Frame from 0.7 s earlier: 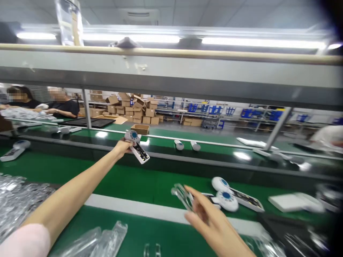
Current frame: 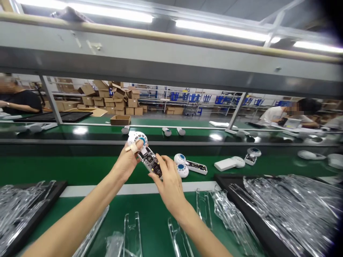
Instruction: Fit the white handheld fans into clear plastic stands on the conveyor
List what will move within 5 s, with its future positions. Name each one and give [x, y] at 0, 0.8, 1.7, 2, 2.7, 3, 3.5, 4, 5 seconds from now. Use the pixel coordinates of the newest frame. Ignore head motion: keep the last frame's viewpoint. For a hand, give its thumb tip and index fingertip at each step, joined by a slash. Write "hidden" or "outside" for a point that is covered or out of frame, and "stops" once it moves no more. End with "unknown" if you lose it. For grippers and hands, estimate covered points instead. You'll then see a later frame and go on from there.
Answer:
white handheld fan: [145, 153] [135, 154] [104, 145] [87, 152] stops
white handheld fan: [182, 171] [182, 171] [182, 171] [182, 171] [146, 168] [127, 167] [117, 158] [105, 161] [25, 156]
clear plastic stand: [152, 164] [143, 163] [109, 155] hidden hidden hidden hidden hidden hidden
clear plastic stand: [178, 238] [178, 238] [178, 238] [174, 229] [150, 179] [131, 174] [124, 167] [126, 170] [19, 164]
clear plastic stand: [132, 234] [132, 234] [132, 234] [132, 234] [132, 234] [132, 234] [132, 234] [132, 234] [141, 215]
left hand: [144, 141]/[142, 139] [137, 142]/[139, 145] [117, 140]/[112, 142] [121, 158]/[114, 150] unknown
right hand: [153, 170]/[155, 154] [146, 171]/[148, 152] [161, 189]/[167, 196] [179, 239]/[175, 215] [154, 180]/[150, 167] [135, 176]/[140, 160] [136, 173]/[141, 155] [152, 156]/[142, 163] [146, 202]/[137, 195]

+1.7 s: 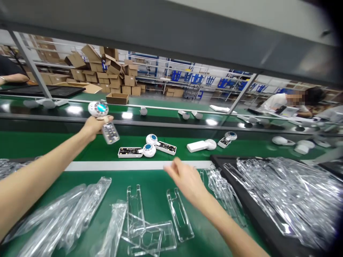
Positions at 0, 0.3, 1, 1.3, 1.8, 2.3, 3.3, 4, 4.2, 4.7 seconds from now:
white handheld fan: [104, 121] [86, 128] stops
white handheld fan: [137, 151] [137, 151] [132, 147] [130, 144] [120, 133] [108, 136] [2, 125] stops
white handheld fan: [161, 145] [161, 145] [161, 145] [161, 145] [161, 145] hidden hidden [120, 130] stops
clear plastic stand: [180, 214] [174, 198] [158, 157] [136, 152] [130, 144] [132, 147] [4, 137] stops
clear plastic stand: [136, 209] [136, 209] [136, 209] [136, 209] [136, 209] [136, 209] [145, 188] [127, 139] [126, 140] [131, 144]
left hand: [118, 117]/[111, 120] [122, 136]/[114, 128] unknown
right hand: [164, 166]/[169, 172] [176, 204]/[173, 187] [158, 157]/[154, 146] [138, 154]/[143, 139] [138, 151]/[144, 134] [155, 135]/[145, 141] [148, 176]/[140, 170] [130, 144]/[135, 130] [132, 147]/[137, 133] [137, 150]/[140, 132]

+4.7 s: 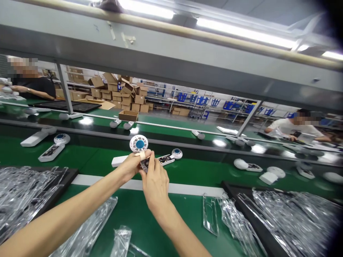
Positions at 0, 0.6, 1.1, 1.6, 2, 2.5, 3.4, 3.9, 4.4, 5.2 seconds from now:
white handheld fan: [141, 151] [164, 159] [134, 139] [84, 138] stops
white handheld fan: [120, 161] [120, 161] [120, 161] [105, 158] [151, 156] [176, 162] [155, 154] [151, 158] stops
white handheld fan: [170, 157] [170, 157] [170, 157] [170, 157] [170, 157] [170, 157] [170, 157] [111, 152] [130, 146] [165, 157]
clear plastic stand: [146, 164] [186, 162] [139, 148] [88, 141] stops
clear plastic stand: hidden hidden hidden outside [184, 190] [167, 172] [160, 161] [142, 161] stops
clear plastic stand: outside outside outside outside outside outside outside outside [170, 205] [164, 166]
left hand: [153, 152]/[152, 155] [167, 165]/[156, 147] [139, 137]/[134, 140] [114, 166]/[117, 152] [133, 134]/[135, 133] [155, 147]/[158, 146] [159, 157]/[156, 153] [121, 149]/[119, 146] [141, 133]/[137, 133] [170, 149]/[163, 146]
right hand: [145, 169]/[150, 151] [175, 155]/[162, 162] [156, 210]/[156, 198] outside [175, 199]/[171, 185] [154, 175]/[160, 157] [169, 156]/[162, 167] [153, 213]/[154, 198] [186, 219]/[169, 204] [165, 176]/[169, 158]

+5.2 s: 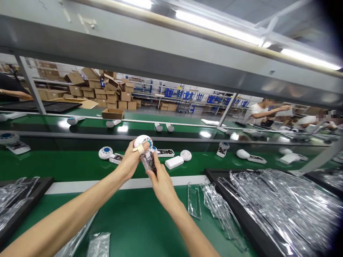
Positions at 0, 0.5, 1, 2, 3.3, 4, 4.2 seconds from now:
white handheld fan: [146, 153] [147, 158] [128, 156] [66, 150] stops
white handheld fan: [163, 152] [163, 152] [163, 152] [149, 147] [154, 152] hidden hidden
white handheld fan: [178, 159] [178, 159] [178, 159] [178, 159] [178, 159] [152, 153] [158, 154]
clear plastic stand: [148, 161] [158, 170] [134, 166] [63, 155] stops
clear plastic stand: [194, 201] [194, 201] [193, 196] [150, 157] hidden hidden hidden
clear plastic stand: hidden hidden hidden hidden [220, 208] [161, 161] [159, 163]
left hand: [152, 144]/[146, 142] [161, 160]/[154, 155] unknown
right hand: [150, 171]/[154, 153] [168, 158]/[156, 166] [189, 193]/[191, 190] [146, 157]/[151, 148] [223, 216]/[227, 204] [159, 167]/[164, 152] [153, 161]/[161, 147]

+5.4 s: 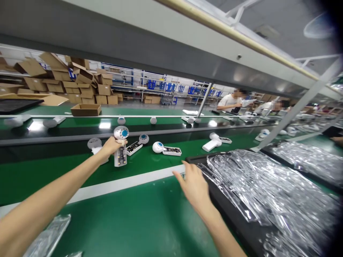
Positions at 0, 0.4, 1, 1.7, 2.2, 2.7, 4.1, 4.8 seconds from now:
white handheld fan: [121, 146] [59, 159] [59, 159] [59, 159] [59, 159] [59, 159] [59, 159] hidden
white handheld fan: [137, 145] [130, 145] [131, 145] [135, 147] [129, 153] [83, 151] [29, 160] [29, 160]
white handheld fan: [167, 149] [167, 149] [167, 149] [167, 149] [167, 149] [167, 149] [137, 159] [56, 156]
clear plastic stand: [121, 156] hidden hidden [55, 165] [55, 165] [55, 165] [55, 165] hidden
clear plastic stand: hidden [198, 188] [166, 160] [138, 157] [142, 165] [81, 159] [27, 167] [27, 167]
clear plastic stand: hidden hidden hidden hidden hidden [194, 192] [149, 169] hidden
left hand: [129, 143]/[123, 143] [134, 135]/[131, 132] [139, 133]/[134, 130] [139, 139]/[134, 135] [146, 151]/[142, 150] [98, 145]/[83, 145] [150, 156]/[144, 153] [124, 143]/[114, 132]
right hand: [173, 171]/[179, 167] [198, 191]/[202, 184] [163, 163]/[164, 152] [139, 164]/[144, 147] [154, 151]/[143, 161] [194, 192]/[198, 188] [159, 157]/[149, 162] [192, 189]/[192, 183]

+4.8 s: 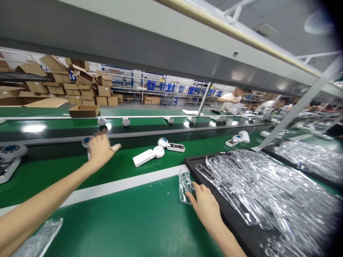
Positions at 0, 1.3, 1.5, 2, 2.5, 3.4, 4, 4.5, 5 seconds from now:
white handheld fan: [148, 156] [134, 150] [132, 148] [127, 158] [96, 148] outside stops
white handheld fan: [171, 145] [171, 145] [171, 145] [171, 145] [171, 145] [130, 151] [107, 143] [116, 154] [110, 157]
clear plastic stand: [187, 188] [133, 159] [130, 162] [137, 172] [96, 159] outside stops
clear plastic stand: hidden [182, 188] [182, 188] [182, 188] [182, 186] [135, 160] [120, 155] [124, 155] [118, 160]
left hand: [121, 143]/[110, 133] [134, 139]/[135, 135] [131, 136]/[135, 134] [144, 158]/[139, 154] [109, 146]/[98, 143] [139, 142]/[134, 139] [125, 139]/[123, 138] [36, 212]/[44, 183] outside/[86, 222]
right hand: [190, 190]/[191, 184] [136, 163]/[142, 148] [136, 169]/[142, 151] [153, 157]/[142, 167] [177, 180]/[187, 178] [136, 163]/[139, 149] [135, 141]/[130, 145] [131, 141]/[131, 148] outside

